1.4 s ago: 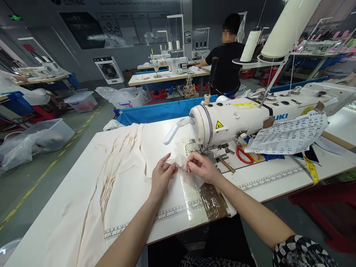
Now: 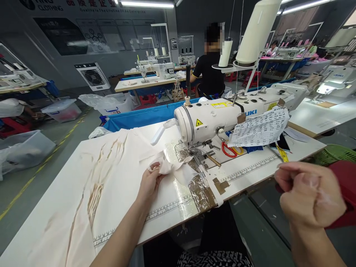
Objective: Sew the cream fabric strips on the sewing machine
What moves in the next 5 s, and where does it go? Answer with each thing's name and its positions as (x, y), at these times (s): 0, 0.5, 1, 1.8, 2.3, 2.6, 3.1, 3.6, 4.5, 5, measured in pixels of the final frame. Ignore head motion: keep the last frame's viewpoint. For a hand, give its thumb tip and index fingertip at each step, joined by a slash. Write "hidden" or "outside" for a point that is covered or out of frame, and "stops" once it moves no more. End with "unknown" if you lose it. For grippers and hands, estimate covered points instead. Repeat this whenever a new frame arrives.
cream fabric strip: (161, 163) (167, 171) (163, 174) (159, 192) (158, 202) (159, 203) (161, 199) (162, 197) (163, 189) (169, 195)
left hand: (164, 167)/(160, 164) (163, 166)/(164, 166) (157, 172)/(159, 174) (150, 194)/(162, 187) (153, 202)/(157, 214) (154, 201)/(154, 218) (157, 201)/(155, 219) (157, 201)/(155, 219) (156, 195)/(162, 209) (163, 232)/(174, 228)
right hand: (295, 167)/(278, 162) (310, 169)/(306, 177) (287, 205)/(288, 203) (177, 172)/(173, 173) (155, 202)/(156, 199) (161, 201)/(160, 206) (163, 202)/(164, 207) (164, 200)/(163, 204) (210, 171)/(209, 174) (282, 164)/(293, 166)

